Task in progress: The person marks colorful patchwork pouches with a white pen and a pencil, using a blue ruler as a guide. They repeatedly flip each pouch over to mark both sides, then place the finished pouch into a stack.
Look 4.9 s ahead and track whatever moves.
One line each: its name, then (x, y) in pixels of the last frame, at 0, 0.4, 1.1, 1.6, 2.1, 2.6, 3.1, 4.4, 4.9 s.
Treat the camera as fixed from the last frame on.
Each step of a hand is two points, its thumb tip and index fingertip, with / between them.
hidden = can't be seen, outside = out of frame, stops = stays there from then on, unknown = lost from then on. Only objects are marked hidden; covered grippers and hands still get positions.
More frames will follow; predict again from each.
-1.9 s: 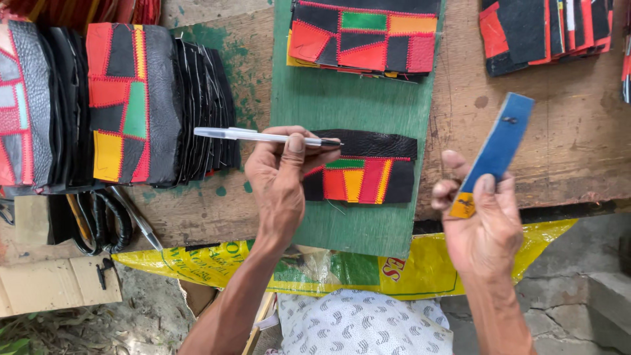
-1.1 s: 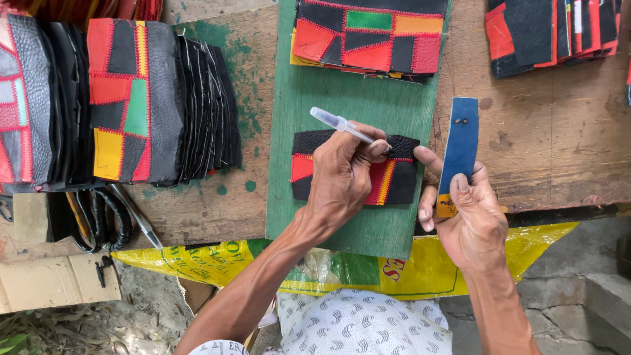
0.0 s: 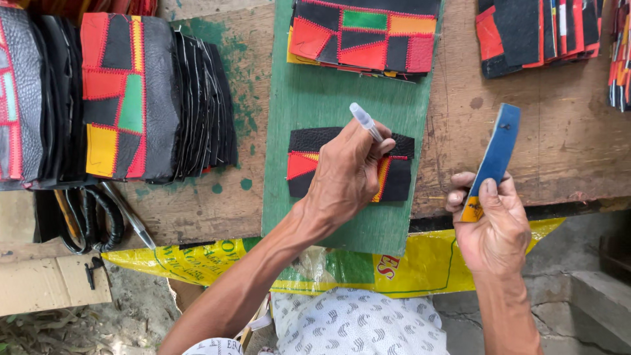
white ballpoint pen: (371, 128) (372, 125) (365, 127) (356, 111) (394, 155) (289, 151) (280, 172) (350, 116) (406, 122)
blue ruler template with yellow end: (493, 163) (473, 156) (449, 164) (448, 162) (449, 159) (464, 163) (448, 151) stops
left hand: (387, 147)/(382, 138) (389, 145)/(386, 135) (384, 145)/(384, 135) (382, 137)/(383, 130) (388, 154)/(391, 141) (329, 154)/(331, 151) (308, 181)/(316, 179) (372, 135)/(373, 133) (382, 170)/(393, 141)
right hand: (490, 186)/(489, 172) (465, 182)/(468, 163) (445, 184)/(449, 163) (444, 183)/(447, 162) (445, 183)/(448, 161) (464, 183)/(464, 163) (414, 161)/(421, 147) (393, 174)/(409, 145) (391, 175)/(405, 147)

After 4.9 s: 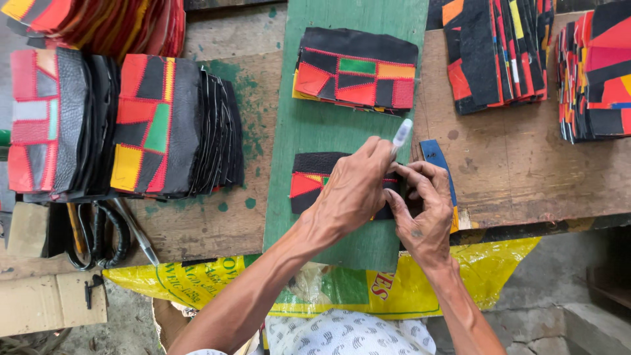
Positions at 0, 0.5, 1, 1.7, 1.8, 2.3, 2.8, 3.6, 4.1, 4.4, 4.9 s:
white ballpoint pen: (397, 144) (341, 135) (395, 132) (155, 180) (110, 197) (26, 222) (306, 163) (280, 175) stops
yellow pencil: (76, 230) (76, 230) (76, 230) (76, 230) (97, 224) (204, 194) (315, 163) (295, 140) (285, 150) (285, 145) (328, 156)
left hand: (378, 185)/(388, 159) (366, 151)/(366, 151) (384, 188)/(381, 154) (148, 223)/(146, 213) (90, 221)/(95, 223) (17, 233)/(16, 220) (307, 162)/(288, 149) (304, 169)/(294, 143) (310, 147)/(308, 149) (310, 145)/(309, 147) (334, 155)/(329, 150)
right hand: (386, 191)/(397, 165) (387, 191)/(399, 165) (388, 191)/(389, 174) (429, 163)/(433, 153) (424, 161)/(427, 152) (399, 175)/(402, 155) (401, 174)/(407, 154) (398, 174)/(403, 155) (356, 196)/(354, 180) stops

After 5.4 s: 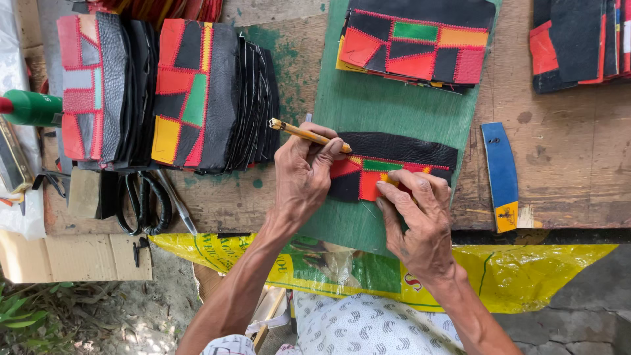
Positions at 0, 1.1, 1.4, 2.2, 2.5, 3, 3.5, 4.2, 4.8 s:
yellow pencil: (311, 136) (403, 134) (417, 147) (262, 171) (263, 189) (289, 203) (255, 128) (175, 54) (332, 127)
blue ruler template with yellow end: (503, 177) (503, 177) (503, 177) (503, 177) (503, 177) (503, 177) (503, 177) (502, 190) (456, 171)
patchwork pouch with yellow center stripes: (392, 169) (392, 169) (392, 169) (392, 169) (392, 182) (418, 68) (415, 52) stops
patchwork pouch with yellow corner: (195, 94) (195, 94) (195, 94) (195, 94) (195, 94) (195, 94) (195, 94) (219, 75) (387, 193)
left hand: (339, 140)/(335, 139) (430, 148)/(426, 141) (437, 155)/(433, 149) (268, 184)/(271, 175) (268, 195)/(257, 187) (285, 217)/(277, 212) (223, 128)/(215, 108) (130, 87)/(165, 44) (351, 153)/(346, 124)
right hand: (381, 200)/(382, 185) (431, 195)/(437, 178) (431, 195)/(437, 178) (428, 198)/(467, 155) (430, 201)/(462, 162) (482, 68)/(537, 21) (473, 167)/(494, 145) (496, 209)/(520, 189) (502, 192)/(514, 165)

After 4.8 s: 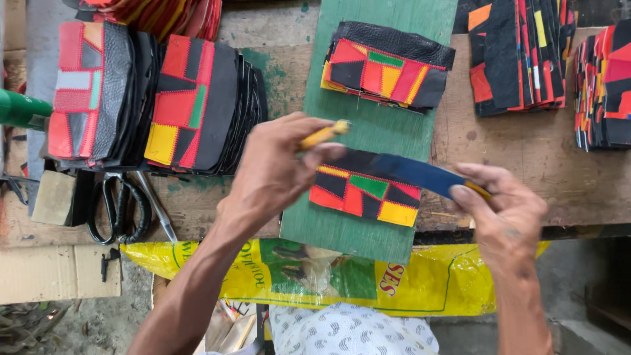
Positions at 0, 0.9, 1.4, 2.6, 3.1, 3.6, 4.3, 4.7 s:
yellow pencil: (317, 138) (348, 134) (349, 135) (347, 138) (352, 142) (359, 151) (456, 141) (463, 152)
blue ruler template with yellow end: (419, 175) (367, 163) (371, 164) (362, 164) (362, 165) (361, 165) (376, 143) (376, 143)
left hand: (337, 153)/(332, 131) (349, 156)/(349, 149) (346, 157)/(348, 150) (333, 159)/(339, 150) (336, 156)/(340, 150) (337, 162)/(337, 152) (435, 159)/(431, 158) (435, 161)/(437, 162)
right hand: (456, 191)/(463, 169) (399, 221)/(409, 198) (404, 217)/(411, 198) (404, 216)/(405, 199) (404, 217)/(402, 193) (376, 209)/(360, 167) (362, 205)/(358, 175) (361, 204)/(359, 172)

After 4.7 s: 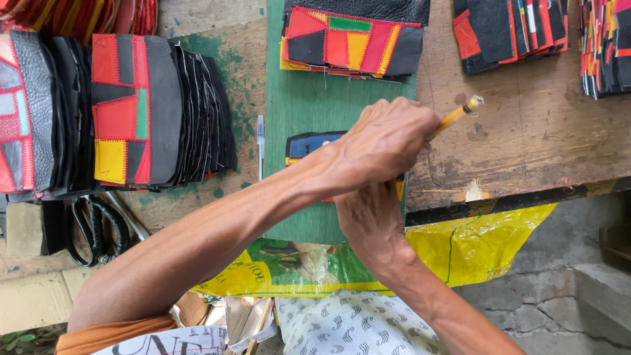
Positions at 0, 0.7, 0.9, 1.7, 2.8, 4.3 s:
yellow pencil: (449, 119) (426, 100) (418, 97) (261, 121) (252, 151) (275, 143)
left hand: (417, 134)/(420, 135) (407, 123)/(405, 120) (400, 124)/(397, 120) (279, 135)/(274, 130) (272, 155)/(271, 148) (296, 152)/(290, 145)
right hand: (341, 191)/(334, 157) (340, 190)/(330, 160) (339, 191)/(326, 160) (346, 189)/(311, 151) (345, 189)/(311, 151) (346, 187)/(318, 151)

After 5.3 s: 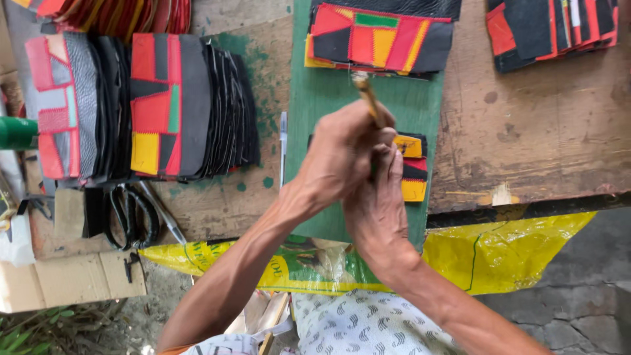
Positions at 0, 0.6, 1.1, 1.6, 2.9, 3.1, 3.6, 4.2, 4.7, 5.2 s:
yellow pencil: (373, 104) (431, 145) (297, 84) (280, 139) (373, 138) (376, 137) (420, 202) (163, 190) (169, 119) (158, 46)
blue ruler template with yellow end: (399, 145) (399, 145) (376, 137) (470, 125) (475, 127) (473, 123) (488, 145) (442, 201) stops
patchwork pouch with yellow corner: (370, 168) (370, 168) (370, 168) (370, 168) (370, 168) (370, 168) (364, 171) (357, 174) (439, 34) (385, 33)
left hand: (387, 137)/(386, 126) (411, 153)/(427, 136) (342, 117)/(339, 103) (307, 145)/(306, 140) (395, 145)/(394, 139) (399, 145)/(395, 138) (395, 192)/(413, 165) (193, 185)/(190, 175) (160, 127)/(144, 96) (157, 98)/(133, 34)
right hand: (355, 192)/(356, 153) (351, 196)/(352, 164) (387, 157)/(390, 129) (467, 147)/(480, 146) (469, 153)/(482, 149) (465, 152)/(480, 148) (491, 162)/(502, 159) (389, 175)/(415, 149) (477, 24)/outside (408, 92)/outside

